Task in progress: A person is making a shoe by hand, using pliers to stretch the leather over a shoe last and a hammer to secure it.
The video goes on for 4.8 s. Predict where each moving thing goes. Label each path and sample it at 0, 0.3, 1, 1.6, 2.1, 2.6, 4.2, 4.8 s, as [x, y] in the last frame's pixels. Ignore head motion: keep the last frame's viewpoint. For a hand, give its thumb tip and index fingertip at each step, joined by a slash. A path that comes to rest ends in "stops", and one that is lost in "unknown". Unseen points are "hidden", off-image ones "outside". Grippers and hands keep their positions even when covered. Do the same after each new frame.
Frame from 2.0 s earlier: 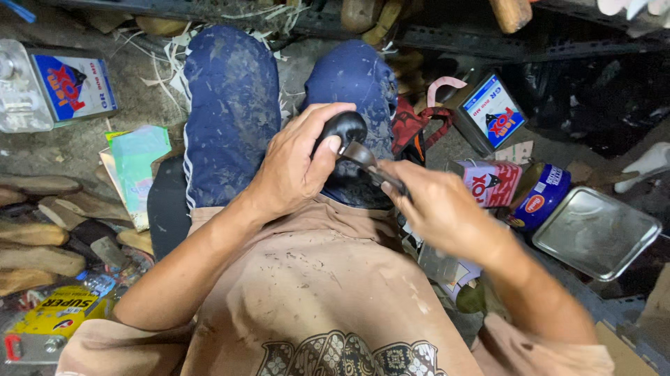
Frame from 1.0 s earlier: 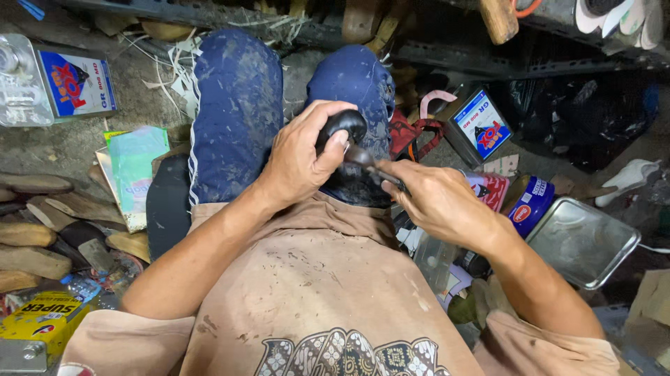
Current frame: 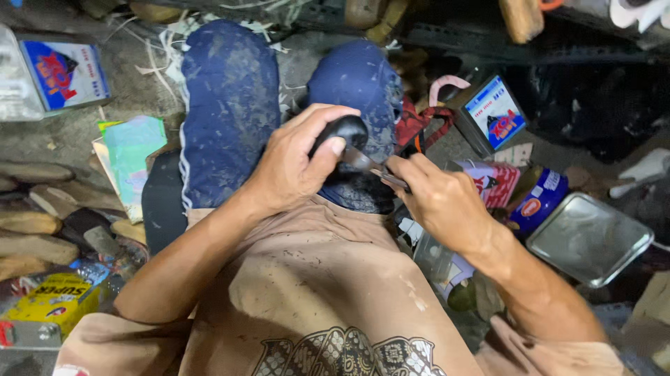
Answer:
black leather shoe on a wooden last: [341, 135] [341, 146] [302, 162] [308, 166] [305, 158] [310, 122] [296, 152] [308, 145]
metal pincer pliers: [377, 170] [375, 180] [367, 229] stops
wooden-handled cobbler's hammer: [520, 16] [520, 16] outside [494, 187] [504, 159] [421, 136] [448, 163] [437, 190]
left hand: [337, 138]/[356, 110] [341, 152]/[358, 119] [372, 156]/[353, 93] [379, 160]/[345, 94] [369, 155]/[342, 87] [322, 101]/[272, 35] [334, 108]/[325, 30] [355, 154]/[336, 90]
right hand: [396, 188]/[389, 168] [373, 196]/[378, 208] outside [432, 187]/[423, 153] [451, 155]/[439, 163] [402, 151]/[395, 142] [414, 153]/[401, 154] [407, 165]/[407, 176]

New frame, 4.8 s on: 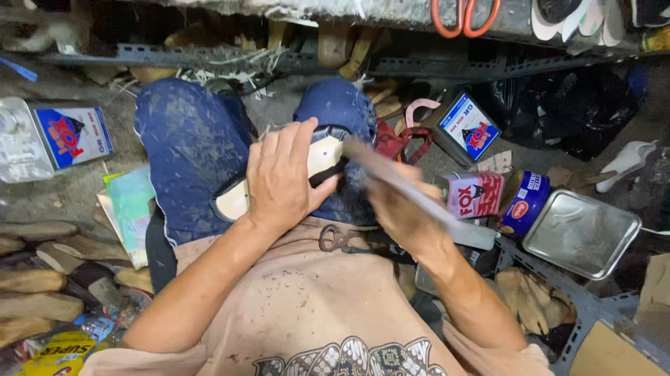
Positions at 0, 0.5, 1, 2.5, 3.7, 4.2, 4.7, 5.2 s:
black leather shoe on a wooden last: [293, 169] [292, 164] [285, 173] [301, 181] [279, 178] [302, 168] [299, 174] [305, 164]
metal pincer pliers: [356, 242] [356, 242] [356, 242] [356, 242] [356, 242] [387, 250] [370, 190] [447, 149]
wooden-handled cobbler's hammer: [403, 190] [505, 207] [418, 177] [421, 173] outside [444, 26] stops
left hand: [336, 172]/[311, 120] [340, 174]/[314, 119] [342, 176]/[306, 122] [351, 184]/[344, 159] [321, 177]/[307, 147] [324, 168]/[325, 136] [330, 166]/[338, 142] [309, 156]/[321, 133]
right hand: [379, 175]/[382, 185] [459, 206]/[453, 203] [383, 176]/[391, 166] [405, 188]/[403, 180] [402, 80]/[411, 43] [386, 251]/[365, 242] [376, 208]/[366, 198] [437, 171]/[428, 176]

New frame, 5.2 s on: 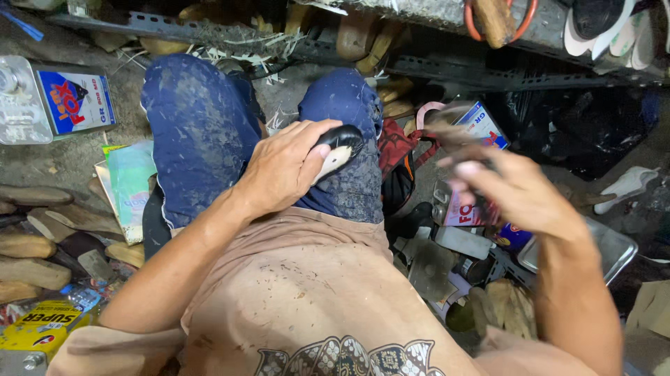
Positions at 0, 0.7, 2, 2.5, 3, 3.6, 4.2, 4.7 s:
black leather shoe on a wooden last: [319, 157] [311, 167] [299, 179] [299, 179] [304, 174] [305, 176] [305, 175] [294, 178]
metal pincer pliers: [466, 157] [384, 179] [385, 189] [374, 195] [382, 187] [378, 191] [342, 248] [352, 248]
wooden-handled cobbler's hammer: [492, 17] [492, 17] [492, 17] [492, 17] [492, 17] [492, 17] [492, 17] outside
left hand: [325, 149]/[339, 127] [331, 169]/[348, 138] [339, 180]/[348, 146] [346, 175]/[349, 147] [344, 170]/[350, 145] [350, 177]/[351, 150] [368, 179]/[358, 153] [361, 172]/[339, 118]
right hand: [453, 178]/[442, 183] [399, 196]/[396, 207] [418, 219]/[404, 190] [400, 222]/[395, 198] [399, 203]/[391, 184] [393, 208]/[388, 202] [344, 263]/[352, 242] outside

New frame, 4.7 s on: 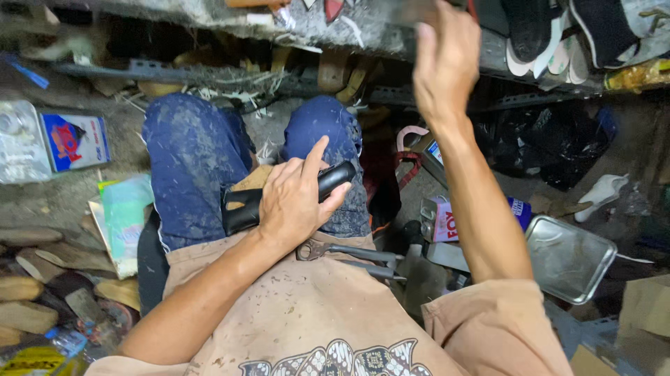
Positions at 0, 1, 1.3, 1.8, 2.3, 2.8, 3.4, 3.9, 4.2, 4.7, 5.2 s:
wooden-handled cobbler's hammer: [431, 15] [397, 182] [412, 179] [414, 175] [379, 192] [381, 202] [386, 185] [430, 212] [427, 216] [397, 198] [407, 180]
left hand: [347, 186]/[325, 139] [343, 192]/[321, 134] [344, 190]/[322, 131] [344, 185]/[333, 141] [333, 183]/[335, 147] [332, 182]/[328, 150] [333, 182]/[336, 149] [334, 198]/[336, 164] [342, 193]/[323, 166] [339, 196]/[321, 167] [346, 202]/[328, 167]
right hand: [422, 33]/[432, 7] [387, 196]/[390, 193] [388, 182]/[385, 193] [397, 182]/[408, 200] [412, 202]/[399, 206] [363, 191]/[368, 213] [362, 187]/[364, 185] [404, 203]/[406, 183] [398, 208]/[390, 212] [388, 199]/[384, 184] [399, 184]/[392, 202]

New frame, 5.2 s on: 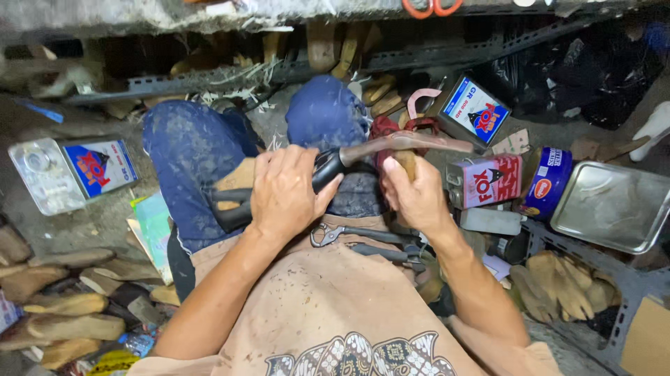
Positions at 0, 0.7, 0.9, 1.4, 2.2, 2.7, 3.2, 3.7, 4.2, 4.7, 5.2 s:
black leather shoe on a wooden last: [277, 188] [275, 165] [276, 165] [270, 161] [214, 147] [212, 149] [225, 165] [292, 194] [300, 198] [302, 224] [289, 182]
metal pincer pliers: [358, 241] [358, 241] [358, 241] [358, 241] [358, 241] [358, 241] [358, 241] [375, 215] [375, 180] [359, 167] [348, 241]
wooden-handled cobbler's hammer: [404, 149] [429, 144] [412, 119] outside outside stops
left hand: [343, 183]/[318, 151] [275, 185]/[256, 159] [276, 185]/[257, 161] [269, 195]/[265, 170] [142, 150]/[207, 119] [142, 150]/[211, 120] [150, 159]/[219, 130] [277, 175]/[258, 149] [308, 170]/[270, 138] [294, 206]/[248, 158] [313, 206]/[232, 136]
right hand: [397, 154]/[393, 175] [404, 148]/[401, 180] [388, 129]/[387, 153] outside [316, 148]/[314, 123] [316, 148]/[312, 125] [342, 192]/[342, 188] [380, 234]/[363, 222] [344, 206]/[358, 184] [330, 194]/[335, 182] [349, 265]/[347, 262]

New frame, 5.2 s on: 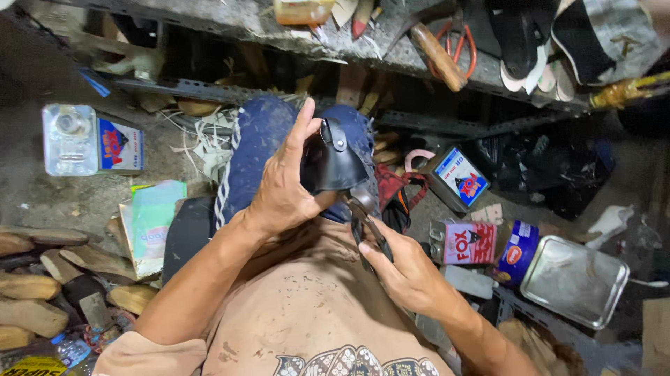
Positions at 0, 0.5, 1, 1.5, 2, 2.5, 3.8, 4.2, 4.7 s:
black leather shoe on a wooden last: [333, 160] [346, 169] [312, 153] [322, 211] [321, 217] [323, 220] [311, 152] [308, 150] [306, 150]
metal pincer pliers: [366, 225] [379, 230] [349, 211] [373, 258] stops
left hand: [344, 187]/[304, 110] [355, 200]/[322, 125] [327, 181]/[307, 106] [335, 226]/[317, 169] [329, 231]/[328, 191] [333, 233]/[333, 203] [359, 163]/[349, 134] [357, 164]/[349, 133] [352, 162]/[352, 136]
right hand: [364, 246]/[359, 247] [376, 252]/[375, 257] [344, 220]/[339, 215] [372, 236]/[366, 218] [339, 209]/[336, 195] [330, 213]/[342, 205] [367, 158]/[366, 127] [362, 155]/[360, 137] [355, 160]/[357, 133]

